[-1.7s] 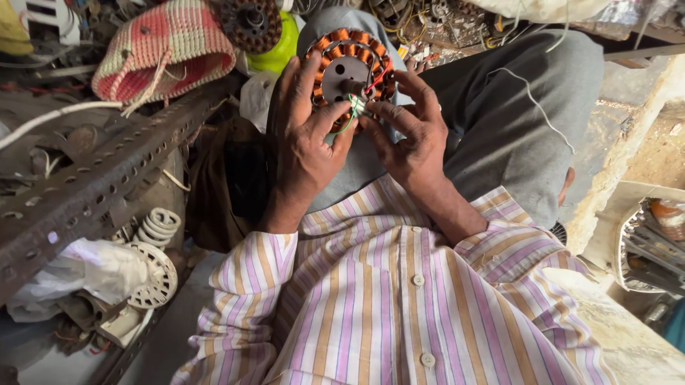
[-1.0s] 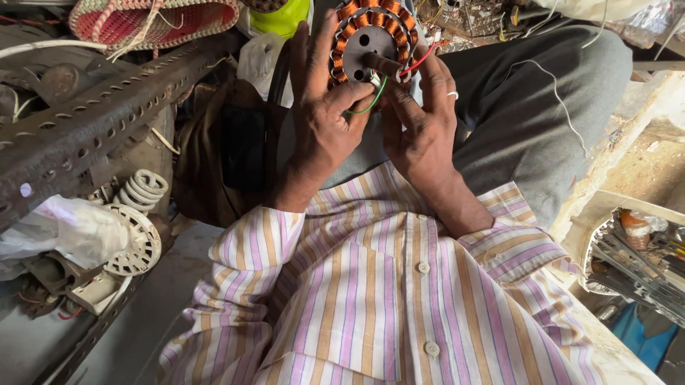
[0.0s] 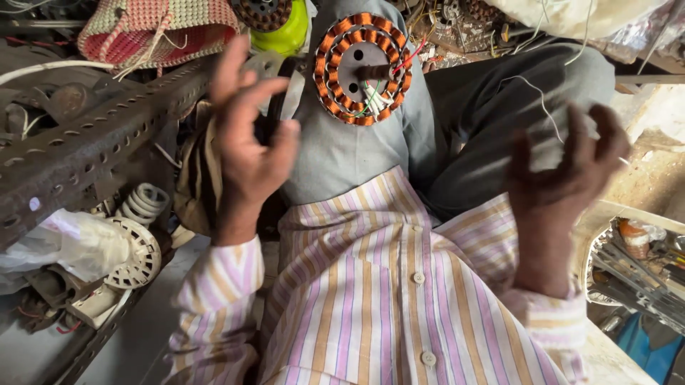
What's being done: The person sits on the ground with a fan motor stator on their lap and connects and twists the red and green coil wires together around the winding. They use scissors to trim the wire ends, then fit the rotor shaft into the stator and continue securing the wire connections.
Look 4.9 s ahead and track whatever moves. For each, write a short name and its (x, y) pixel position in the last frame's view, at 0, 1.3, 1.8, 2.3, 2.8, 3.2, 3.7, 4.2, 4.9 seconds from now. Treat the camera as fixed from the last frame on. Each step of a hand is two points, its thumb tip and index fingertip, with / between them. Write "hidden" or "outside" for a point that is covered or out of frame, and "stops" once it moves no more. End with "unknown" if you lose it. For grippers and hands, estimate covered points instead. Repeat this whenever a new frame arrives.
fan motor stator with copper coils: (362, 68) (362, 68) (360, 64) (361, 58) (361, 60) (365, 64) (365, 61) (369, 60) (368, 52)
piece of white string: (544, 107) (361, 165) (354, 85) (356, 81) (358, 76) hidden hidden hidden (413, 114)
left hand: (294, 114)/(281, 81) (353, 165)/(355, 154) (335, 97)/(329, 105) (349, 88)/(342, 97) (334, 102)/(341, 82) (344, 107)/(350, 88) (340, 97)/(345, 81) (347, 96)/(340, 97) (381, 109)/(392, 91)
right hand: (519, 130)/(552, 105) (372, 164)/(368, 164) (409, 76)/(411, 67) (388, 77)/(378, 63) (406, 85)/(410, 52) (405, 93)/(377, 77) (405, 90)/(382, 75) (450, 84)/(448, 71) (385, 125)/(380, 113)

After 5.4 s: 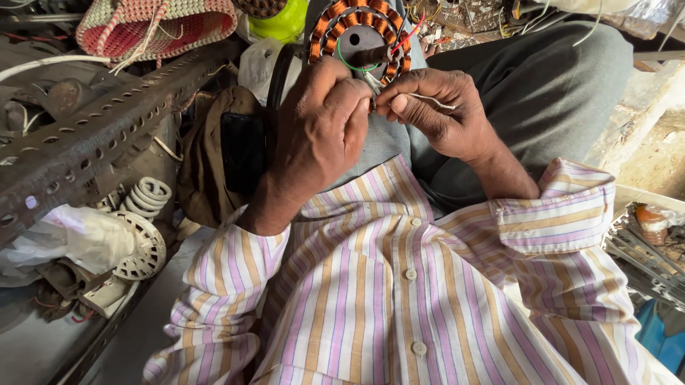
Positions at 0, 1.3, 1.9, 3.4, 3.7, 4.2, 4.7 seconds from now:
fan motor stator with copper coils: (360, 49) (356, 52) (348, 52) (344, 50) (341, 60) stops
piece of white string: (424, 98) (411, 100) (368, 86) (351, 131) (344, 104) hidden hidden
left hand: (365, 103)/(365, 87) (373, 114)/(374, 74) (365, 100)/(366, 89) (337, 132)/(337, 127) (334, 113)/(326, 107) (303, 102)/(293, 96) (305, 105)/(294, 97)
right hand: (395, 103)/(381, 102) (384, 102)/(382, 92) (384, 102)/(383, 92) (356, 127)/(347, 103) (351, 116)/(353, 104) (360, 84)/(359, 68) (349, 98)/(347, 74)

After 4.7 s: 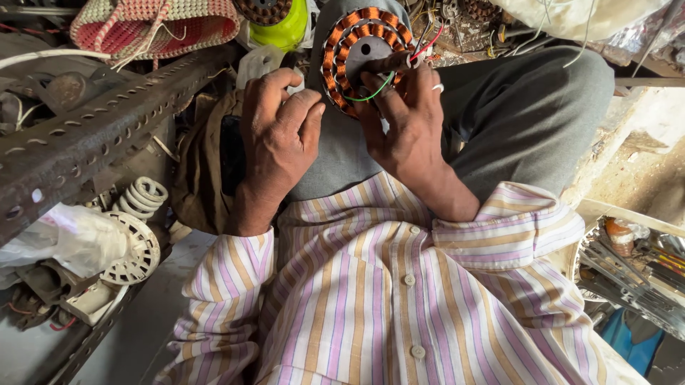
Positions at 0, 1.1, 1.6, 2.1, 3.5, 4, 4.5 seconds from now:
fan motor stator with copper coils: (368, 62) (399, 59) (393, 65) (391, 70) (399, 52) (341, 43) (414, 61)
piece of white string: hidden (430, 97) (431, 74) (435, 78) (374, 49) (379, 46) (385, 42)
left hand: (324, 105)/(315, 96) (417, 98)/(428, 84) (404, 88)/(415, 77) (393, 86)/(395, 83) outside outside outside
right hand: (368, 101)/(371, 77) (437, 102)/(442, 90) (431, 81)/(428, 63) (429, 88)/(432, 71) (464, 114)/(477, 50) (420, 155)/(461, 131) (449, 132)/(482, 121)

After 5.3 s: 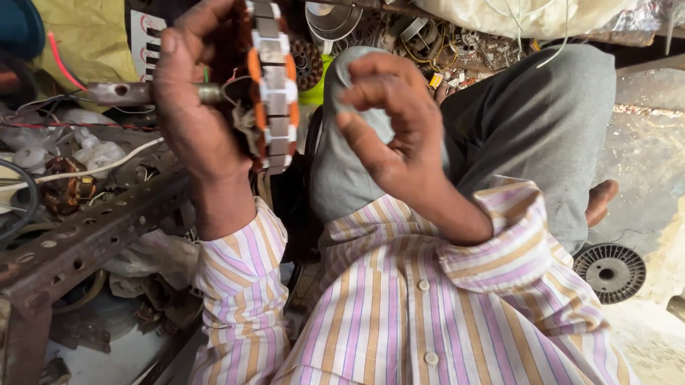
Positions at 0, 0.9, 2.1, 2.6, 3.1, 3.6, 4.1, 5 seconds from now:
fan motor stator with copper coils: (265, 86) (250, 93) (320, 94) (347, 89) (351, 100) (363, 98) (356, 100) (348, 95)
piece of white string: (234, 81) (289, 113) (336, 110) (361, 109) hidden hidden hidden hidden
left hand: (164, 38)/(233, 13) (149, 51)/(224, 21) (296, 70)/(292, 18) (342, 66)/(336, 18) (351, 75)/(348, 44) (287, 106)/(310, 46) (327, 115)/(323, 110) (327, 121)/(331, 110)
right hand: (342, 121)/(348, 102) (304, 120)/(312, 111) (366, 144)/(363, 136) (372, 129)/(364, 135) (369, 137)/(375, 150) (378, 137)/(383, 151) (374, 138)/(380, 151) (365, 127)/(368, 105)

